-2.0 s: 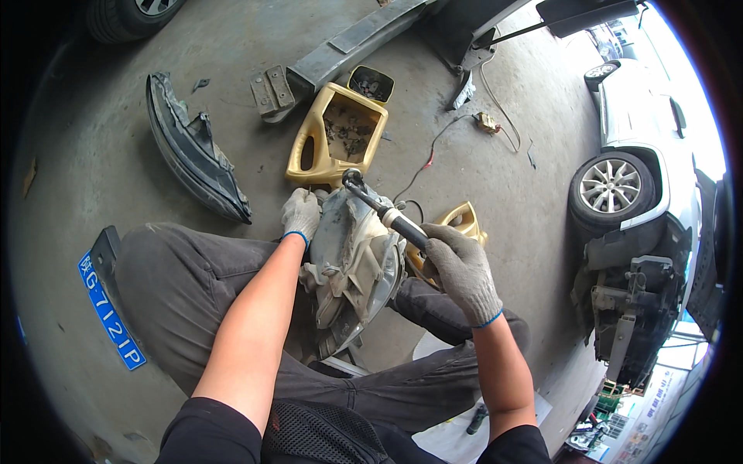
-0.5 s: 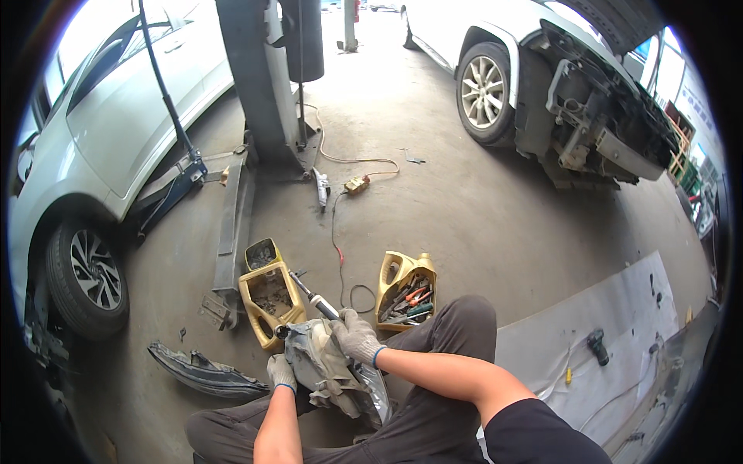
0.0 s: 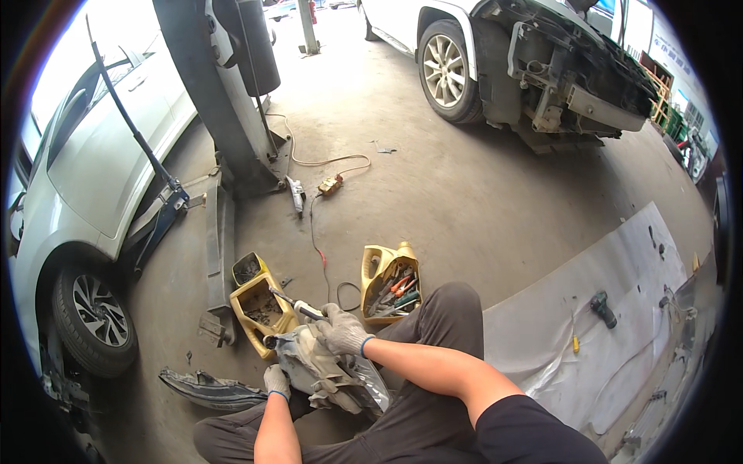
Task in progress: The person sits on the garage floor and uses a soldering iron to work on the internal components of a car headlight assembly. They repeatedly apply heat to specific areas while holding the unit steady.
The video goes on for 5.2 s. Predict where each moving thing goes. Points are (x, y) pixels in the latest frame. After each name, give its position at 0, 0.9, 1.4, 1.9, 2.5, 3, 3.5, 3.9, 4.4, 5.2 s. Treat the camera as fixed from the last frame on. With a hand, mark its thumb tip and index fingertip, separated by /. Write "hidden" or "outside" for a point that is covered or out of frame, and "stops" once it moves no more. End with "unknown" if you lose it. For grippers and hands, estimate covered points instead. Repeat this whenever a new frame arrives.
soldering iron: (304, 307) (298, 323) (303, 346) (305, 327) (301, 319) (297, 316) (297, 317) (302, 313) (309, 346) (309, 346)
grey headlight housing: (326, 370) (334, 363) (345, 356) stops
left hand: (276, 364)/(280, 366) (273, 359)/(278, 361) (284, 351)/(285, 354) stops
right hand: (316, 322)/(322, 311) (336, 329)/(317, 315) (335, 349)/(314, 340) (335, 318)/(315, 310) (328, 307)/(309, 301) (322, 302)/(303, 298) (320, 302)/(302, 299) (330, 308)/(316, 300) (338, 348)/(335, 347) (338, 343)/(336, 351)

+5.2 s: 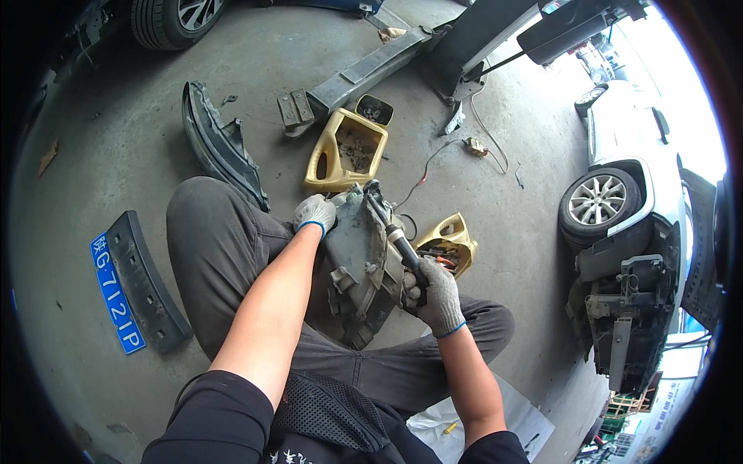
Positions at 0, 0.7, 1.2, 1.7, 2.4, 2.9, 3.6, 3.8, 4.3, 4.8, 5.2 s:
soldering iron: (395, 234) (394, 235) (414, 210) (406, 204) (459, 186) (451, 209) (427, 223) stops
grey headlight housing: (362, 259) (361, 259) (342, 248) (329, 234) (347, 240) stops
left hand: (327, 200)/(324, 204) (328, 200)/(324, 204) (307, 198)/(304, 200) (307, 182)/(296, 186) (343, 180)/(310, 187) (327, 186)/(309, 188) (326, 179)/(312, 188) stops
right hand: (422, 261)/(409, 263) (421, 262)/(409, 265) (403, 234)/(411, 240) (394, 230)/(401, 236) (451, 198)/(461, 198) (467, 231)/(471, 224) (440, 244)/(449, 244) (434, 246)/(443, 245) stops

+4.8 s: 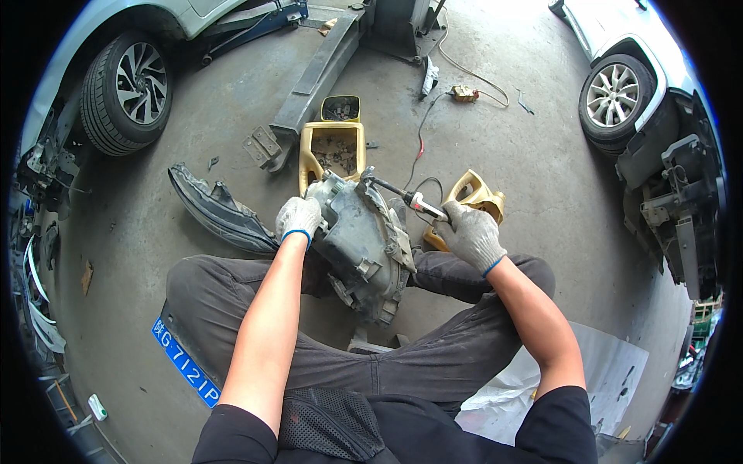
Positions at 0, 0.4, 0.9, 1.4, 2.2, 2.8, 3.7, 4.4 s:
soldering iron: (419, 203) (420, 206) (416, 207) (414, 209) (414, 209) (414, 211) (419, 206) (408, 190)
left hand: (311, 202)/(304, 211) (312, 202)/(306, 211) (310, 201)/(305, 211) (309, 203)/(303, 212) (309, 202)/(302, 211) (309, 202)/(301, 210) (309, 201)/(302, 211) (299, 215)/(292, 221)
right hand: (438, 221)/(451, 219) (438, 223)/(451, 222) (435, 225)/(450, 223) (434, 226)/(449, 223) (433, 226)/(447, 223) (433, 230)/(448, 226) (440, 223)/(455, 222) (398, 207)/(408, 215)

